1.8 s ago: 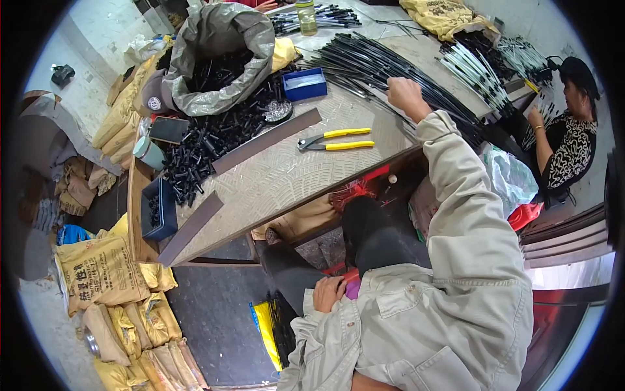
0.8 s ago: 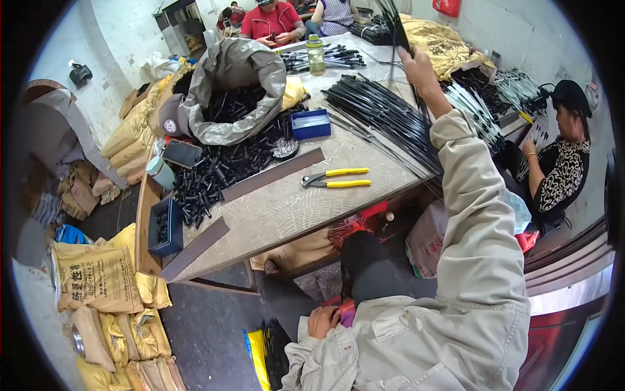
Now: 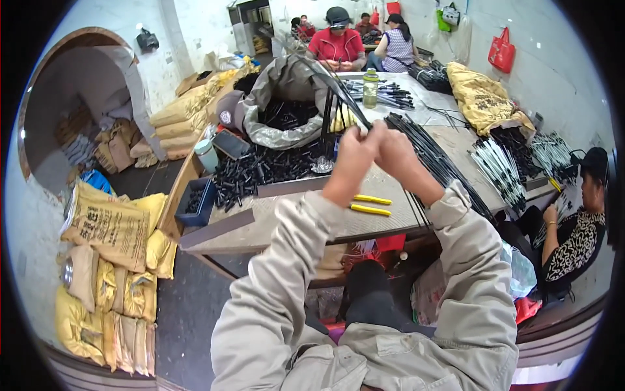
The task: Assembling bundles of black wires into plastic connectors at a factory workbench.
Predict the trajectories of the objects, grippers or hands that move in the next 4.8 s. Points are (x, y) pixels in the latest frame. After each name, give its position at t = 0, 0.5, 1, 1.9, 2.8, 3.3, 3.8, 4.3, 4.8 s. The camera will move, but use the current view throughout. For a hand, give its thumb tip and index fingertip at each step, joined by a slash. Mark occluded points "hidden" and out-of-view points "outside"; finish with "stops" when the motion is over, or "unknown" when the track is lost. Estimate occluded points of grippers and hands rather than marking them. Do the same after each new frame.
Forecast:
bundle of black umbrella ribs: (369, 129) (333, 168) (332, 177) (335, 179) (331, 193) (298, 228) (294, 232) (296, 240) (304, 239)
left hand: (376, 130)/(375, 132) (338, 159)/(339, 141) (337, 169)/(342, 158) (339, 161)/(339, 153) (335, 169)/(332, 156) (297, 201)/(302, 192) (283, 176)/(293, 155) (308, 258)/(311, 221) (304, 244)/(314, 219)
right hand: (372, 142)/(376, 135) (350, 193)/(339, 191) (350, 198)/(342, 197) (359, 190)/(355, 193) (336, 214)/(327, 218) (321, 266)/(309, 272) (309, 272)/(302, 272) (302, 280)/(296, 281) (338, 178)/(337, 178)

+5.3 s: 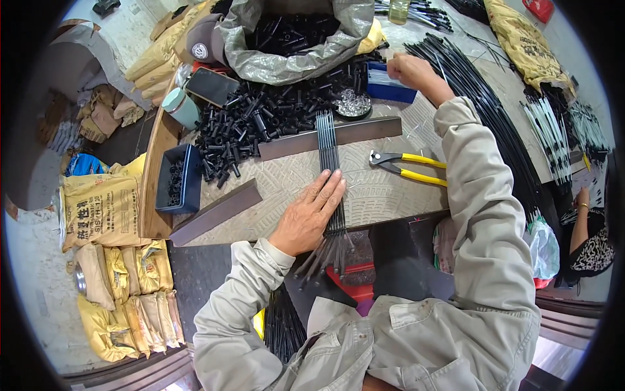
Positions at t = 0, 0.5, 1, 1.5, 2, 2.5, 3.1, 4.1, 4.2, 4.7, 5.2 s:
bundle of black umbrella ribs: (334, 217) (333, 218) (332, 221) (332, 223) (334, 223) (335, 224) (337, 227) (338, 241) stops
thin silver wire: hidden hidden (336, 114) (335, 115) (330, 115) (328, 115) (322, 114) (330, 125) stops
left hand: (338, 226)/(342, 183) (322, 213)/(342, 180) (321, 213)/(340, 181) (344, 235)/(341, 185) (342, 228)/(342, 183) (321, 215)/(343, 182) (325, 221)/(342, 181) (355, 250)/(343, 196) (354, 250)/(344, 196) unknown
right hand: (398, 77)/(395, 76) (396, 71)/(391, 71) (359, 115)/(343, 111) (354, 113)/(342, 111) (353, 112)/(341, 110) (344, 111)/(340, 110) (349, 107)/(350, 106) (349, 116)/(340, 116) (351, 117)/(342, 118) (345, 118)/(337, 117) (341, 118)/(337, 118)

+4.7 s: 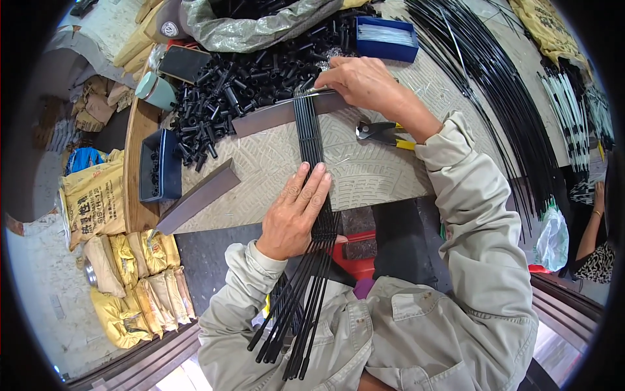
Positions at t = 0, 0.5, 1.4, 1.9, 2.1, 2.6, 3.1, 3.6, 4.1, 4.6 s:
bundle of black umbrella ribs: (324, 225) (323, 226) (327, 205) (329, 185) (328, 181) (321, 194) (312, 278) (317, 264) (315, 273) (312, 275)
thin silver wire: (311, 92) (310, 92) (298, 78) (291, 78) (291, 82) (285, 87) (276, 193) (280, 165) (278, 181) (264, 181)
thin silver wire: (311, 96) (312, 95) (296, 83) (293, 82) (292, 85) (286, 91) hidden hidden hidden hidden
thin silver wire: hidden hidden hidden hidden hidden (391, 47) (350, 249) (341, 246) (341, 241) (334, 248)
right hand: (332, 82)/(322, 82) (327, 83)/(322, 83) (387, 35)/(384, 34) (390, 26)/(389, 25) (391, 33)/(391, 32) (411, 46)/(395, 42) (407, 237)/(369, 261) (395, 231)/(369, 254) (390, 242)/(363, 251) (401, 240)/(365, 260)

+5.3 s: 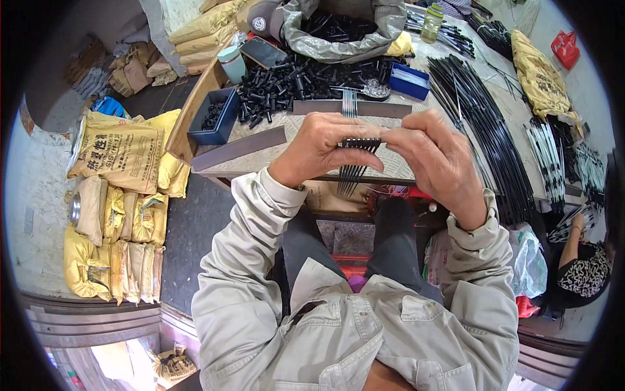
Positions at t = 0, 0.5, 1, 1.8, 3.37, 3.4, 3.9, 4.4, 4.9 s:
bundle of black umbrella ribs: (353, 161) (355, 191) (386, 214) (369, 225) (345, 262) (346, 264) (355, 269) (373, 272) (374, 271)
thin silver wire: (347, 88) (343, 98) hidden hidden hidden hidden (359, 197) (380, 207) (384, 216)
thin silver wire: hidden hidden hidden hidden hidden hidden (360, 203) (384, 212) (386, 221)
small black plastic connector: hidden hidden hidden hidden hidden hidden (367, 167) (379, 190) (368, 199)
long black plastic connector sleeve: hidden hidden hidden hidden hidden hidden (382, 160) (393, 173) (379, 177)
left hand: (376, 171)/(382, 138) (345, 184)/(368, 157) (336, 189)/(317, 169) (390, 277)/(384, 267) (359, 207)/(365, 210) (358, 207)/(364, 211) (345, 199)/(355, 204) (373, 218)/(373, 219) (373, 226)/(366, 209)
right hand: (400, 149)/(387, 131) (404, 248)/(395, 239) (496, 308)/(500, 296) (365, 250)/(361, 247) (281, 105)/(275, 104) (281, 105)/(274, 103) (369, 169)/(359, 157) (380, 179)/(374, 176) (364, 189)/(361, 185)

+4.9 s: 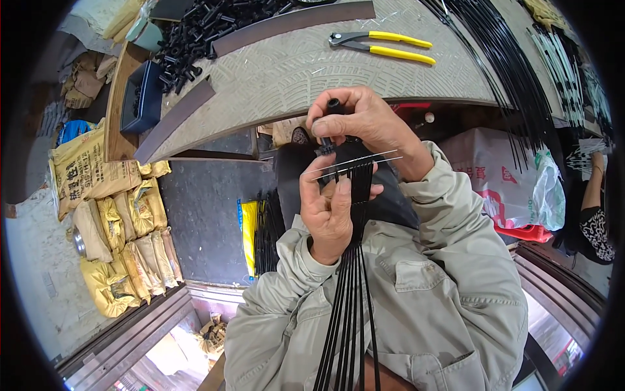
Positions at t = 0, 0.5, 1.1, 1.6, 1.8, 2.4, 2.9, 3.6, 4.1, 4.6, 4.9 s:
bundle of black umbrella ribs: (353, 239) (354, 237) (351, 236) (346, 234) (344, 238) (346, 239) (348, 240) (350, 239) (346, 241) (333, 246) (328, 250)
thin silver wire: (355, 159) (355, 156) (351, 148) (341, 141) (323, 147) (338, 147) (325, 152) (327, 153) (312, 157) (330, 163) (340, 156)
thin silver wire: (359, 166) (358, 163) (354, 155) (346, 148) (324, 155) (339, 153) (325, 159) (327, 161) (313, 163) (335, 165) (341, 161)
small black plastic connector: (325, 143) (326, 141) (326, 153) (308, 147) (301, 145) (310, 147) (293, 153) (292, 158) (283, 163) (321, 153) hidden
long black plastic connector sleeve: (335, 108) (334, 108) (336, 114) (379, 145) (376, 158) (364, 165) (352, 180) (355, 177) (343, 178) (337, 109) (303, 129)
left hand: (341, 178)/(329, 153) (340, 173)/(328, 151) (341, 169)/(328, 159) (319, 164)/(308, 149) (314, 170)/(299, 154) (317, 171)/(303, 153) (298, 172)/(291, 157) (294, 179)/(292, 161) (280, 182)/(289, 166) (316, 175)/(314, 144) (317, 171)/(315, 154)
right hand: (315, 131)/(312, 124) (313, 128)/(319, 123) (314, 142)/(325, 133) (391, 115)/(346, 110) (350, 138)/(336, 129) (333, 169)/(329, 153) (315, 176)/(315, 167) (317, 183)/(317, 172) (308, 188)/(309, 178) (360, 76)/(316, 93) (301, 140)/(276, 105)

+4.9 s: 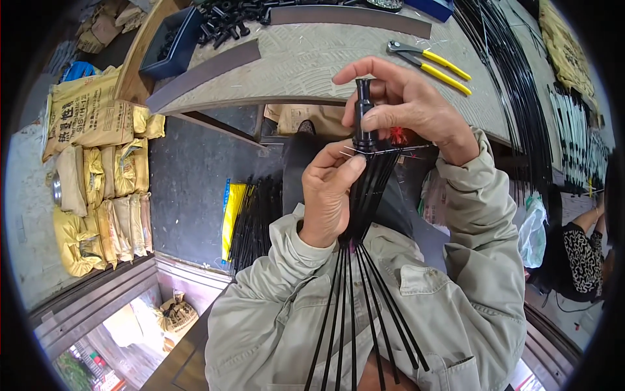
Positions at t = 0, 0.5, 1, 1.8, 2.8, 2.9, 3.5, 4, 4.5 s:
bundle of black umbrella ribs: (352, 239) (350, 240) (351, 238) (352, 239) (368, 234) (368, 236) (372, 232) (308, 172) (283, 188)
thin silver wire: (383, 151) (374, 147) (378, 145) (367, 149) (344, 150) (345, 150) (335, 143) (357, 154) (295, 166)
thin silver wire: (383, 155) (376, 152) (378, 150) (365, 154) (346, 156) (347, 157) (339, 148) (357, 158) (297, 169)
long black plastic connector sleeve: (364, 114) (354, 111) (357, 110) (353, 118) (301, 127) (302, 128) (298, 129) (311, 122) (248, 147)
left hand: (358, 159)/(359, 143) (352, 158)/(349, 136) (357, 157)/(350, 132) (354, 160)/(344, 132) (307, 166)/(319, 137) (308, 167)/(320, 137) (305, 168)/(318, 133) (325, 178)/(293, 127) (270, 172)/(255, 151)
right hand: (363, 124)/(340, 84) (351, 119)/(334, 88) (367, 120)/(336, 77) (364, 130)/(332, 88) (331, 173)/(328, 164) (330, 173)/(329, 162) (329, 169)/(315, 159) (321, 163)/(332, 160) (284, 182)/(291, 166)

